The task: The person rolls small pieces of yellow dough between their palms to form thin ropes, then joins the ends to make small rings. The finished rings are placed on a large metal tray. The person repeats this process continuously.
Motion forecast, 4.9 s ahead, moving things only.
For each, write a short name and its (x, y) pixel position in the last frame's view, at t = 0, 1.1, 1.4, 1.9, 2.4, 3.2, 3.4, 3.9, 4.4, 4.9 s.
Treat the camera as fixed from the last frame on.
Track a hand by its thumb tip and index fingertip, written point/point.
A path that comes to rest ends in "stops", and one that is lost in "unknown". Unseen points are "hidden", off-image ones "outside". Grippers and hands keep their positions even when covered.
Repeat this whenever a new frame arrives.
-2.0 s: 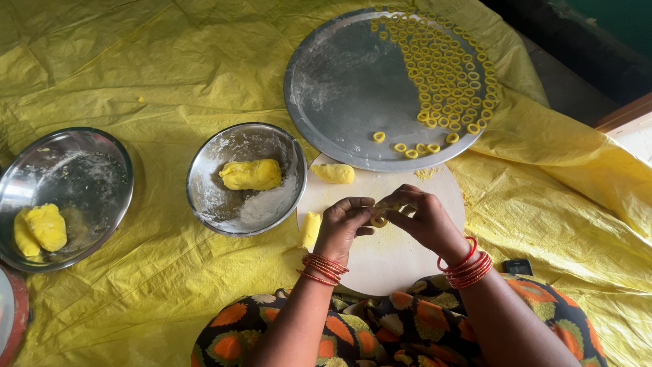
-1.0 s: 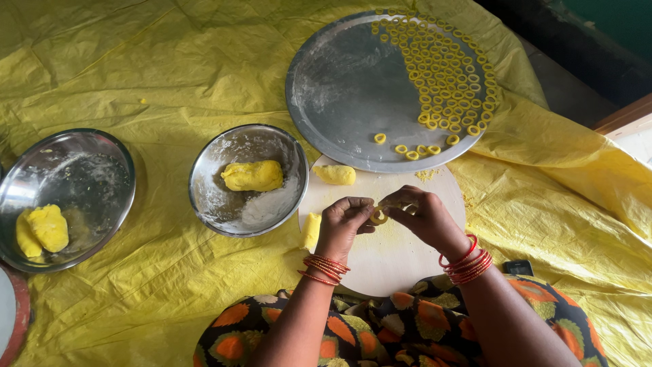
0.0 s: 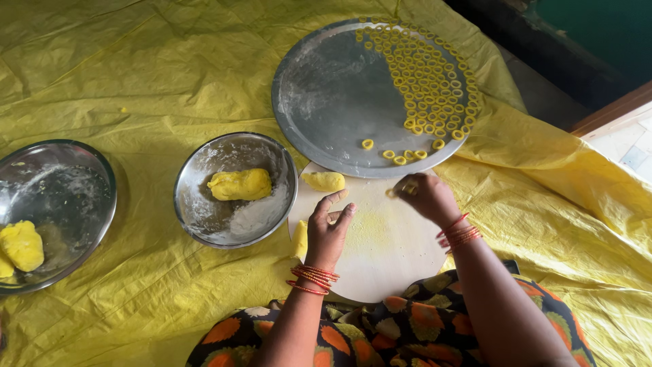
small yellow dough ring: (392, 193) (398, 151) stops
small yellow dough piece shaped into a ring: hidden (320, 215) (359, 207) (370, 211) (378, 205) (391, 190) (385, 199) (372, 208) (357, 218) (341, 229)
left hand: (355, 206)/(345, 191) (321, 221)/(316, 210) (359, 214)/(357, 204) (366, 219)/(369, 212) (362, 214)/(367, 209) (322, 211)/(323, 202) (358, 198)/(345, 179) (264, 191)/(303, 152) (282, 202)/(348, 172) (282, 194)/(341, 165)
right hand: (396, 192)/(397, 187) (412, 206)/(408, 193) (375, 220)/(369, 195) (373, 226)/(367, 200) (378, 217)/(379, 189) (402, 193)/(395, 184) (389, 200)/(383, 192) (335, 274)/(322, 238) (331, 266)/(342, 203) (374, 218)/(375, 210)

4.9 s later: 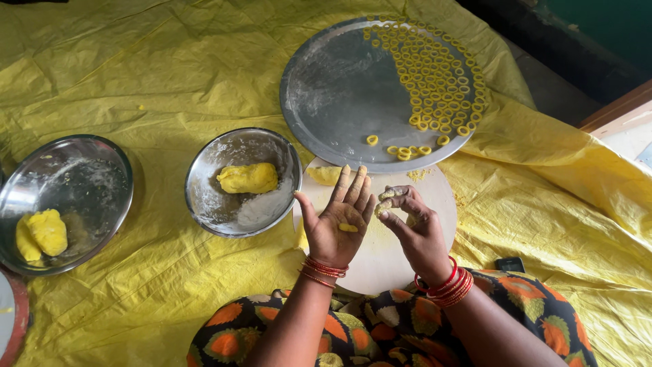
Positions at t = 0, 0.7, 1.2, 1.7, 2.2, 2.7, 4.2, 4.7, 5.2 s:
small yellow dough piece shaped into a ring: (348, 227) (334, 224) (341, 233) (317, 235) (340, 230) (380, 225) hidden (351, 222) (342, 225)
left hand: (292, 192)/(350, 165) (275, 193)/(328, 155) (281, 194)/(333, 158) (255, 195)/(302, 148) (277, 200)/(327, 157) (331, 210)/(381, 185) (280, 198)/(327, 169) (296, 197)/(362, 171) (292, 200)/(350, 168)
right hand: (381, 218)/(383, 209) (367, 247)/(338, 227) (359, 248)/(358, 236) (323, 304)/(326, 237) (337, 280)/(352, 219) (373, 236)/(397, 176) (328, 305)/(329, 232) (359, 254)/(369, 188) (337, 276)/(356, 198)

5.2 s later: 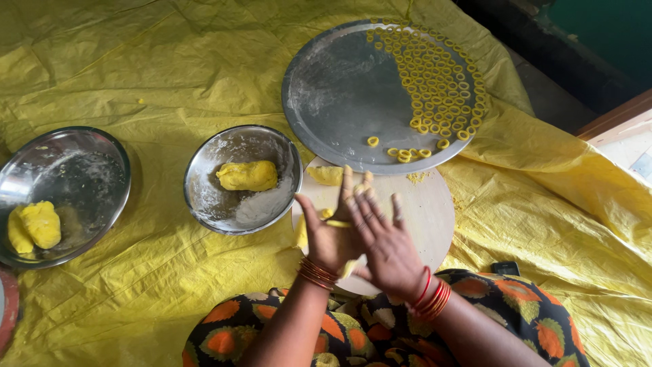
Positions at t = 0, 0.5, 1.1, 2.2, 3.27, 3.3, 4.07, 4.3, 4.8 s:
small yellow dough piece shaped into a ring: (340, 223) (301, 237) (316, 228) (314, 234) (314, 233) (314, 233) (317, 223) (314, 223) (310, 235)
left hand: (290, 197)/(349, 166) (250, 194)/(297, 151) (265, 197)/(314, 157) (275, 196)/(322, 157) (282, 189)/(324, 156) (280, 188)/(322, 155) (275, 189)/(331, 152) (271, 189)/(328, 151) (281, 189)/(334, 154)
right hand: (335, 273)/(355, 196) (327, 322)/(318, 244) (350, 278)/(335, 223) (329, 320)/(315, 251) (325, 322)/(315, 252) (324, 326)/(313, 256) (330, 293)/(333, 221) (327, 293)/(329, 220) (323, 316)/(322, 238)

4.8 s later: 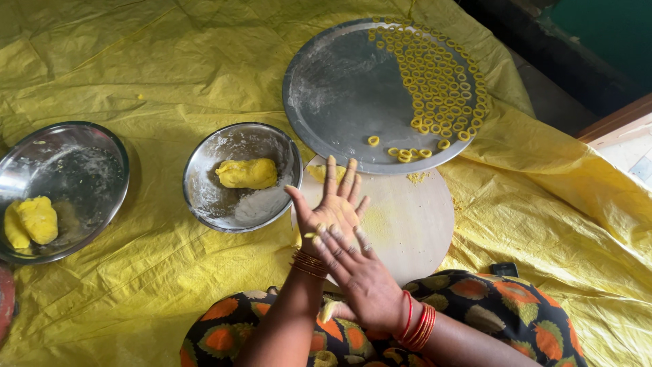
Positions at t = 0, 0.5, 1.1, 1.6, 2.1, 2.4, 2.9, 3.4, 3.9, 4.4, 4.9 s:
small yellow dough piece shaped into a ring: (311, 236) (344, 220) (382, 206) (382, 198) (380, 199) (379, 206) (375, 209) stops
left hand: (283, 189)/(336, 154) (293, 189)/(351, 165) (368, 208)/(376, 196) (358, 203)/(359, 189) (361, 200)/(363, 195) (362, 202)/(362, 191) (368, 205)/(369, 194) (376, 213)/(375, 209) (368, 205)/(369, 209) (369, 208)/(371, 211) (364, 202)/(369, 205)
right hand: (323, 316)/(323, 238) (368, 228)/(371, 197) (393, 207)/(393, 196) (405, 197)/(400, 187) (404, 199)/(400, 188) (403, 200)/(403, 185) (383, 214)/(380, 206) (384, 217)/(382, 204) (384, 218)/(384, 202) (384, 212)/(380, 201) (384, 212)/(383, 203)

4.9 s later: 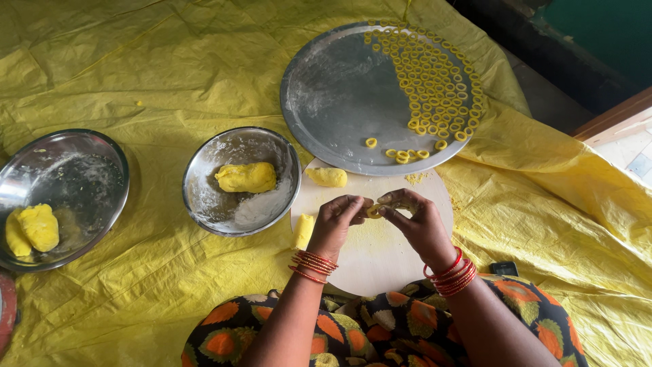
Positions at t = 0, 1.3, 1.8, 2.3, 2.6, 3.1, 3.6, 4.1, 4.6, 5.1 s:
small yellow dough piece shaped into a ring: (374, 211) (374, 205) (395, 209) (394, 110) stops
short yellow dough log: (304, 231) (304, 231) (304, 231) (321, 233) (331, 233) (347, 234) (355, 248) stops
small yellow dough lump: hidden hidden hidden (328, 219) (328, 219) (326, 216) (325, 214) (323, 212) (329, 206) (341, 221)
left hand: (362, 202)/(367, 205) (364, 204)/(364, 197) (363, 217)/(349, 203) (323, 222)/(316, 210) (317, 222)/(314, 218) (348, 218)/(337, 206) (343, 217)/(331, 224) (331, 213)/(325, 209) (339, 209)/(331, 198) (342, 209)/(343, 211)
right hand: (382, 211)/(381, 202) (391, 198)/(382, 189) (386, 214)/(389, 208) (424, 173)/(426, 161) (387, 205)/(388, 195) (375, 220)/(375, 209) (378, 224)/(379, 209) (384, 221)/(387, 208) (394, 226)/(397, 213) (387, 239)/(390, 229)

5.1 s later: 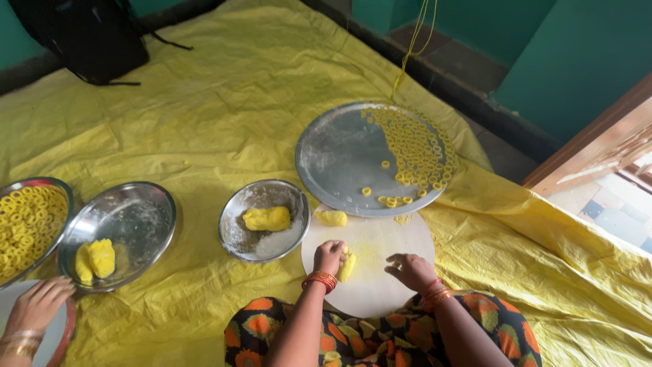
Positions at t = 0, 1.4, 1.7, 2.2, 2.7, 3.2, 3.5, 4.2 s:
small yellow dough lump: (344, 253) (368, 255) (382, 244) (379, 243) (359, 262) (356, 268) (353, 273) hidden
left hand: (345, 242)/(346, 245) (360, 257)/(361, 252) (340, 246)/(336, 240) (360, 278)/(348, 256) (338, 234)/(345, 227) (365, 252)/(384, 234) (329, 238)/(337, 214) (325, 238)/(341, 208)
right hand: (384, 267)/(387, 260) (368, 265)/(368, 253) (381, 251)/(382, 240) (388, 253)/(382, 241) (364, 271)/(358, 265) (384, 238)/(397, 213) (358, 310)/(359, 269) (359, 297)/(365, 247)

